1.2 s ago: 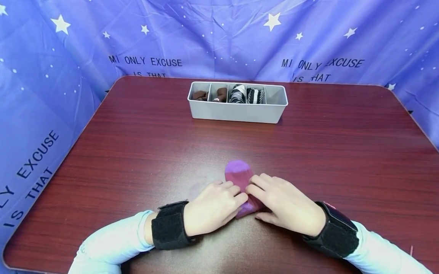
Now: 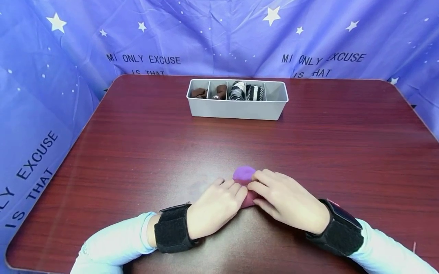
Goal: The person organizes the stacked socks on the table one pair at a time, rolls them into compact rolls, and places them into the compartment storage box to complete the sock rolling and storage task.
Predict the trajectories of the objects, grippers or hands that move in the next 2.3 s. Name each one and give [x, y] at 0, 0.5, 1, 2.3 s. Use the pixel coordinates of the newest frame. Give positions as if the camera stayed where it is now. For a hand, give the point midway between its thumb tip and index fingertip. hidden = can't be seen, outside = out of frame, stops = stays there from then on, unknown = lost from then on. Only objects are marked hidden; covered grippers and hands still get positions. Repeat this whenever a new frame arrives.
maroon and purple socks: [247, 188] [249, 197] [249, 201] [257, 205]
left hand: [247, 200] [249, 200] [247, 203] [252, 210]
right hand: [257, 198] [257, 201] [253, 201] [257, 210]

